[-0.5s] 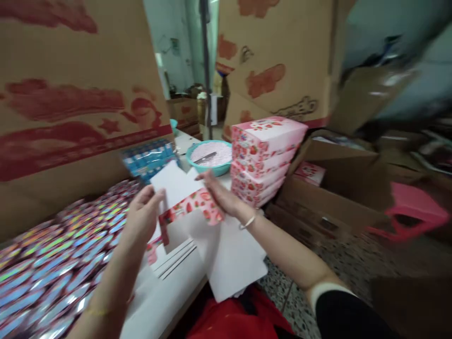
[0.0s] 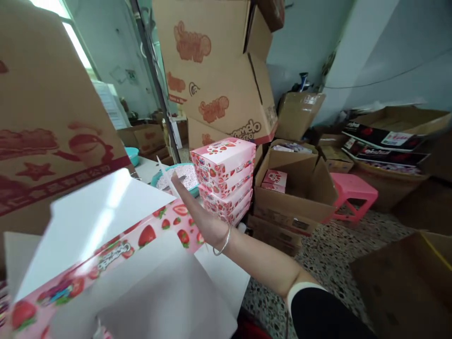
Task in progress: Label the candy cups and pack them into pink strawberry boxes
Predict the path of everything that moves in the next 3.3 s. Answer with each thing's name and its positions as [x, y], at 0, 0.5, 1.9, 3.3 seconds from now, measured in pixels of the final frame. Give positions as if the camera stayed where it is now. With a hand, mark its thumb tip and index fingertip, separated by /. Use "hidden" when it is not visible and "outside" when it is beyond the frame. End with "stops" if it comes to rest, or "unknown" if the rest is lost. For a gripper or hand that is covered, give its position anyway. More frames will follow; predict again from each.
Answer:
pink strawberry box: [151, 290] [143, 310] [157, 322] [157, 248]

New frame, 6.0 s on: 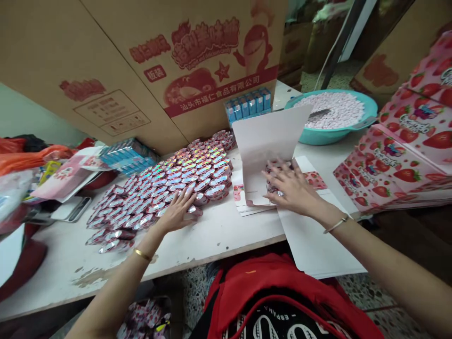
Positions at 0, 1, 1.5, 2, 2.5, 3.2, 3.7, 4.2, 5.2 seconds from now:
pink strawberry box: [270, 171] [269, 167] [266, 169] [266, 166] [266, 169] [265, 168] [266, 169] [270, 185] [279, 176]
bunch of candy cups: [187, 211] [258, 171] [256, 170] [256, 170] [256, 170] [256, 170] [256, 170] hidden hidden
bunch of candy cups: hidden [215, 184] [219, 190] [250, 170] [260, 188] [260, 186] [260, 186] hidden hidden
left hand: [198, 217]/[200, 193] [259, 182]/[258, 158] [223, 197]/[225, 181] [251, 182]/[242, 156] [262, 195]/[268, 175] [248, 173]/[238, 163] [252, 168]/[244, 160] [243, 173]/[254, 166] [273, 186]/[274, 169]
right hand: [266, 192]/[263, 173] [262, 188]/[269, 164] [264, 191]/[263, 176] [270, 190]/[271, 182] [270, 194]/[273, 182] [276, 197]/[287, 165] [273, 202]/[284, 165] [285, 183]/[290, 149] [302, 199]/[314, 168]

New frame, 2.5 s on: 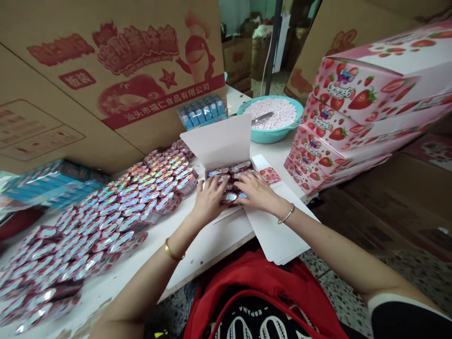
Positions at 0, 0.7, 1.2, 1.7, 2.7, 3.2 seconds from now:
pink strawberry box: [226, 175] [225, 175] [227, 175] [232, 190] [238, 181] [238, 178]
left hand: [228, 201]/[229, 180] [209, 183]/[199, 173] [215, 176]/[207, 168] [207, 182]/[216, 174] [234, 192]/[233, 174] [237, 193]/[235, 175]
right hand: [234, 198]/[235, 187] [239, 200]/[244, 168] [238, 206]/[242, 168] [243, 186]/[243, 154] [261, 197]/[266, 168] [264, 197]/[259, 169]

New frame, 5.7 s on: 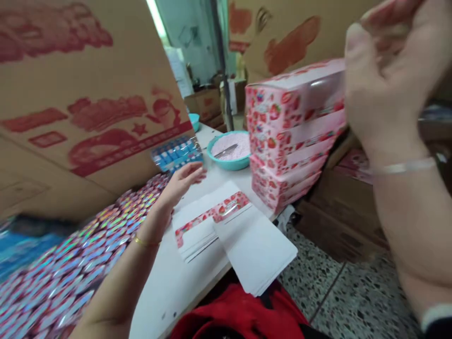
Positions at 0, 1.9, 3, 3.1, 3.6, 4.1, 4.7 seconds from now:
pink strawberry box: [237, 226] [191, 244] [196, 253] [200, 249] [204, 250] [200, 254] [187, 229]
left hand: [203, 173]/[202, 169] [169, 219]/[168, 221] [177, 268]/[159, 234] [190, 262]/[160, 239] [196, 261]/[167, 238] [194, 261]/[161, 244] [160, 232]/[156, 220]
right hand: [312, 86]/[289, 96] [200, 199]/[204, 207] [211, 249]/[221, 215] [213, 244]/[221, 212] [217, 243]/[220, 213] [206, 248]/[219, 215] [174, 295]/[159, 270]

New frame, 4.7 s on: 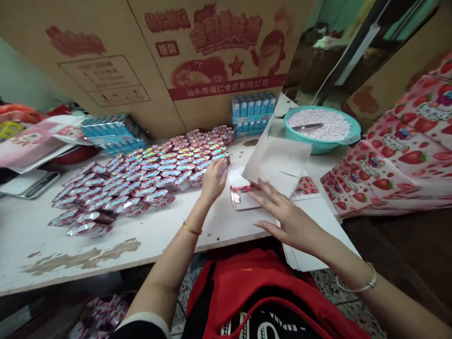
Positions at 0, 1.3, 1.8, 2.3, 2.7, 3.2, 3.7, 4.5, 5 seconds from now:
pink strawberry box: [275, 174] [273, 142] [278, 167] [279, 168] [279, 161] [277, 169] [276, 163] [274, 163] [274, 160]
bunch of candy cups: [219, 160] [229, 145] [286, 162] stops
bunch of candy cups: hidden hidden [204, 166] [205, 171] [296, 170] [294, 174] [282, 175] [285, 176] [285, 176]
bunch of candy cups: hidden hidden [219, 148] [219, 148] [219, 148] [219, 148] [216, 149] [264, 160] [261, 162]
left hand: [229, 167]/[227, 156] [236, 154]/[227, 127] [273, 165]/[276, 149] [212, 180]/[211, 165] [296, 190]/[299, 168] [294, 187]/[301, 165] [226, 153]/[222, 144] [267, 167]/[270, 150] [214, 167]/[211, 147]
right hand: [257, 218]/[247, 193] [305, 146]/[299, 142] [303, 178]/[301, 169] [296, 156]/[296, 153] [306, 150]/[292, 152] [313, 152]/[302, 152] [263, 183]/[266, 167] [266, 179]/[276, 159] [265, 178]/[274, 156]

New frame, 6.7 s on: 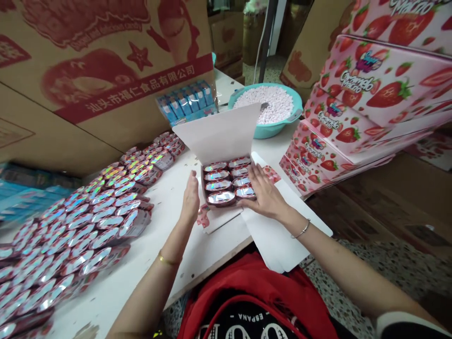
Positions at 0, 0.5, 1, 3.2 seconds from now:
pink strawberry box: [226, 171] [227, 172] [236, 189] [231, 184]
left hand: [199, 179]/[201, 169] [213, 174]/[207, 163] [203, 171]/[213, 170] [217, 194]/[217, 180]
right hand: [241, 201]/[250, 164] [237, 209]/[244, 168] [246, 189]/[247, 169] [251, 201]/[252, 177]

